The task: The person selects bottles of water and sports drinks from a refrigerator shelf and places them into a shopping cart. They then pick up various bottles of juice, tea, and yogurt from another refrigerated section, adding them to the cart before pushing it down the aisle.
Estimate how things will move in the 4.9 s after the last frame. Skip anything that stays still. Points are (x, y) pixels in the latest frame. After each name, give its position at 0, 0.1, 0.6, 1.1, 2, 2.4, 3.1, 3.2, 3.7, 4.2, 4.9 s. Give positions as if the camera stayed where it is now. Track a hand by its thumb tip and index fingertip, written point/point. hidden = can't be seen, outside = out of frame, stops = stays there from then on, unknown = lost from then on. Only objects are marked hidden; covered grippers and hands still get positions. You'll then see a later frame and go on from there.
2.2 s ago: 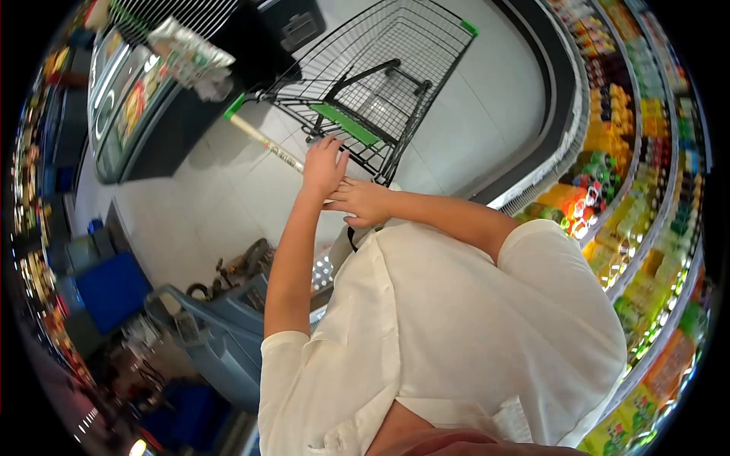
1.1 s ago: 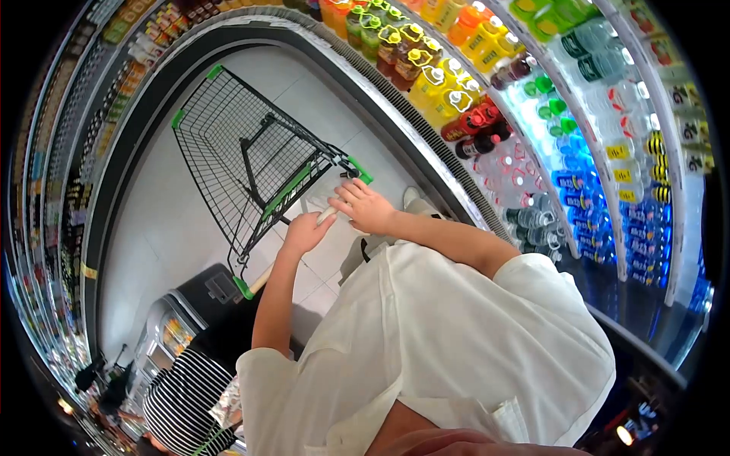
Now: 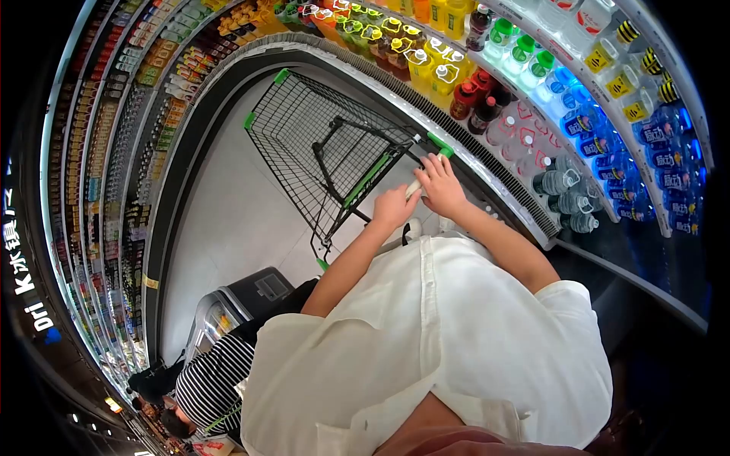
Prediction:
black shopping cart with green trim: (333, 157) (337, 157) (332, 159) (330, 159) (324, 155) (302, 145) (277, 158) stops
green-label water bottle: (578, 221) (578, 221) (578, 221) (578, 221) (578, 221) (578, 221) (605, 244) (608, 252) (598, 264) (587, 281) (570, 358)
green-label water bottle: (569, 203) (569, 203) (569, 203) (569, 203) (569, 203) (569, 203) (569, 203) (569, 203) (605, 245) (566, 368) (192, 205)
left hand: (420, 193)/(405, 198) (425, 193)/(410, 194) (393, 227)/(379, 225) (330, 253)/(319, 246) (349, 245)/(336, 241) (357, 226)/(343, 224) (301, 325)/(302, 288) (415, 430)/(468, 393) (622, 316)/(620, 279) outside/(559, 439) (119, 209)/(136, 233)
right hand: (426, 197)/(417, 170) (428, 194)/(423, 168) (419, 223)/(411, 207) (465, 221)/(468, 213) (468, 312)/(469, 311) (516, 282)/(517, 284) (637, 289)/(633, 287) (637, 308)/(636, 300) (599, 317)/(608, 311) (574, 333)/(572, 340) unknown

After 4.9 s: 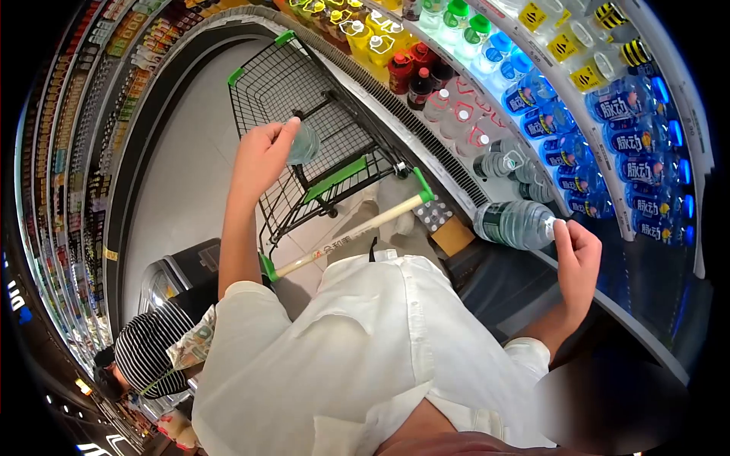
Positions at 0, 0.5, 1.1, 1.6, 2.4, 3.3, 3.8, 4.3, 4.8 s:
green-label water bottle: (513, 225) (338, 129) (347, 129) (355, 134) stops
green-label water bottle: (300, 142) (298, 161) (318, 143) (332, 145) (338, 149) stops
green-label water bottle: (497, 163) (497, 163) (497, 163) (497, 163) (497, 163) (497, 163) (494, 163) (495, 184) (497, 186)
red-label water bottle: (476, 139) (476, 139) (476, 139) (476, 139) (476, 139) (476, 139) (476, 139) (473, 152) (410, 142)
left hand: (295, 122)/(285, 149) (275, 146)/(284, 154) (314, 135)/(318, 145) (333, 141)/(336, 150) (350, 166)/(348, 158) (434, 198)/(433, 191) (474, 150)/(485, 141) (478, 155)/(469, 150) (357, 122)/(345, 148)
right hand: (557, 222)/(563, 247) (320, 93)/(346, 106) (338, 138)/(347, 136) (341, 149)/(349, 146) (398, 181)/(399, 172) (517, 197)/(522, 181) (509, 162)/(513, 159) (502, 208)/(502, 206) (514, 192)/(508, 196)

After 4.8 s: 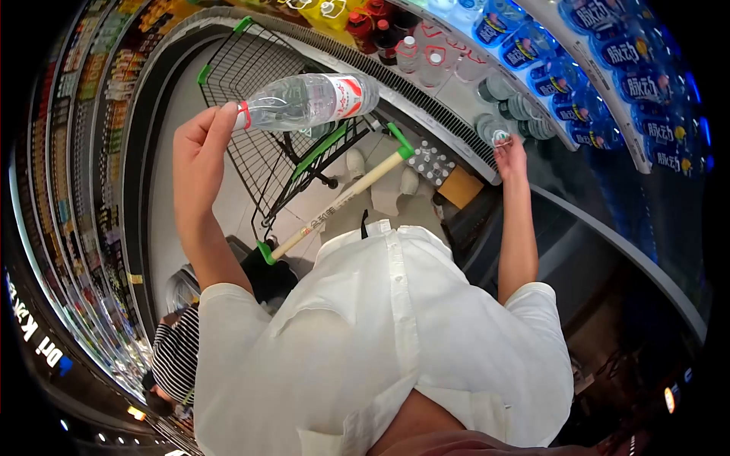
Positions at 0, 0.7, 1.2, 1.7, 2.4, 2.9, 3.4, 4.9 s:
black shopping cart with green trim: (291, 137) (291, 137) (291, 137) (291, 137) (274, 131) (270, 124) (245, 115) (235, 106)
green-label water bottle: (492, 129) (283, 120) (279, 142) (307, 143) (245, 129) stops
red-label water bottle: (310, 100) (231, 188) (251, 167) (281, 161) (219, 143) stops
left hand: (231, 105)/(236, 133) (180, 181)/(187, 198) (237, 169)/(244, 176) (277, 164)/(278, 169) (278, 201)/(273, 191) (281, 220)/(269, 207) (235, 201)/(228, 194) (344, 69)/(345, 49)
right hand: (512, 133)/(506, 139) (223, 107)/(267, 126) (244, 154)/(257, 158) (284, 150)/(290, 152) (331, 163)/(332, 149) (341, 169)/(348, 163) (284, 168)/(300, 153) (405, 50)/(410, 42)

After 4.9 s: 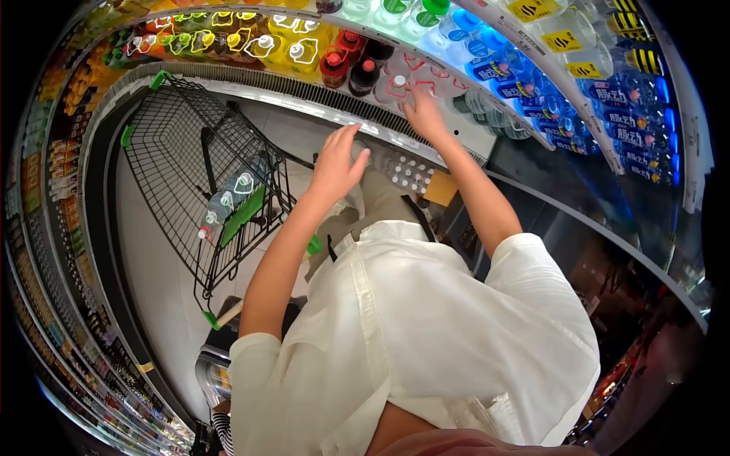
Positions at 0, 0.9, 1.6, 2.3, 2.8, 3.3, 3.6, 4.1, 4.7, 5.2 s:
red-label water bottle: (392, 84) (401, 90) (164, 175) (197, 203) (197, 204) (193, 204) (189, 207) stops
red-label water bottle: (420, 93) (424, 112) (367, 135) (181, 195) (205, 189) (207, 184) (205, 193) stops
left hand: (365, 152)/(358, 125) (394, 81)/(383, 89) (141, 177)/(152, 189) (172, 216)/(185, 212) (184, 214)/(193, 212) (180, 213)/(188, 213) (173, 215)/(182, 214) (182, 229)/(180, 222) (294, 224)/(283, 198) (292, 209)/(285, 179)
right hand: (405, 102)/(406, 90) (430, 104)/(431, 115) (355, 114)/(390, 132) (156, 211)/(170, 206) (183, 201)/(194, 196) (199, 200)/(196, 186) (196, 208)/(193, 198) (195, 205)/(181, 177) (302, 168)/(301, 154) (354, 65)/(366, 60)

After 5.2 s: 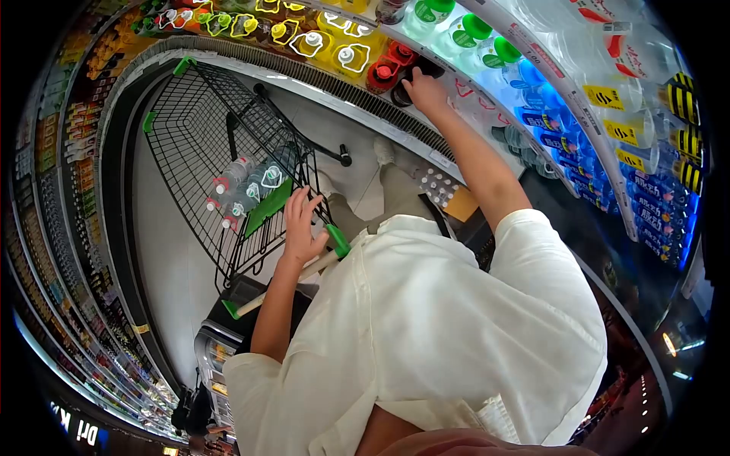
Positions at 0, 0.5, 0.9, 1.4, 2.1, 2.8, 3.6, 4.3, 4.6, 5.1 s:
black shopping cart with green trim: (228, 165) (228, 165) (228, 165) (228, 165) (228, 165) (228, 165) (228, 165) (218, 165) (202, 159) (179, 152)
dark drink bottle with red label and handle: (383, 74) (392, 59) (389, 63) (337, 100) (210, 158) (239, 165) (158, 148) stops
cola bottle with red cap: (405, 92) (409, 93) (416, 95) (409, 98) (300, 153) (240, 156) (173, 135) stops
left hand: (324, 228)/(321, 198) (395, 70)/(386, 54) (397, 72)/(384, 68) (298, 87)/(279, 114) (176, 165)/(186, 177) (228, 175)/(238, 173) (249, 272)/(236, 266) (241, 262)/(230, 259) (218, 254)/(211, 252) (179, 240)/(175, 238)
right hand: (404, 83)/(417, 79) (415, 91)/(427, 86) (428, 100)/(440, 98) (418, 101)/(429, 99) (342, 125)/(355, 124) (235, 161)/(237, 149) (275, 196)/(265, 169) (288, 184)/(295, 180) (259, 170)/(271, 170) (220, 176)/(232, 166)

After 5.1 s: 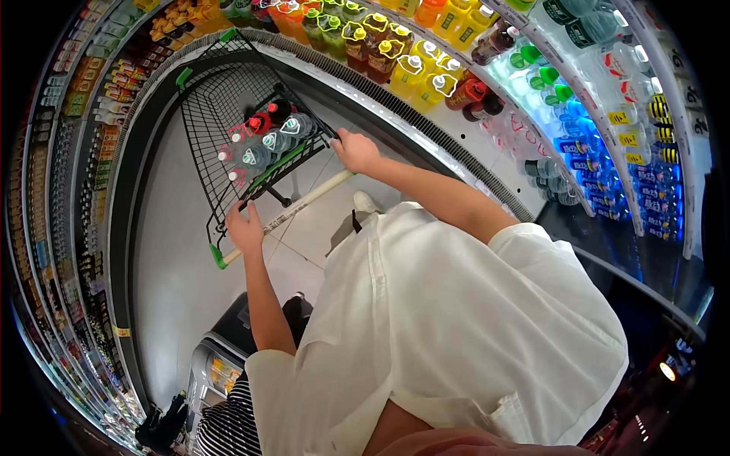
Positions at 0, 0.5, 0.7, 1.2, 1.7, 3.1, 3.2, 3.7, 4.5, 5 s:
black shopping cart with green trim: (249, 131) (236, 124) (233, 120) (214, 127) stops
yellow drink bottle with white cap: (406, 75) (406, 75) (406, 75) (406, 75) (408, 71) (226, 90) (232, 94) (225, 100) (221, 105) (221, 105)
yellow drink bottle with white cap: (431, 91) (431, 91) (431, 91) (434, 92) (437, 96) (395, 68) (371, 56) (202, 41) (228, 102) (225, 104)
left hand: (251, 203)/(242, 202) (210, 203)/(200, 196) (202, 187)/(191, 179) (406, 80)/(412, 65) (423, 77)/(420, 78) (208, 73)/(213, 86) (216, 81)/(221, 93) (230, 85)/(235, 94) (230, 81)/(233, 92) (230, 81)/(229, 89)
right hand: (333, 142)/(342, 140) (401, 142)/(404, 136) (445, 114)/(450, 106) (440, 99)/(438, 96) (433, 107)/(438, 105) (388, 39)/(401, 50) (365, 23)/(380, 32) (172, 33)/(180, 21) (215, 105)/(217, 101) (210, 106)/(213, 104)

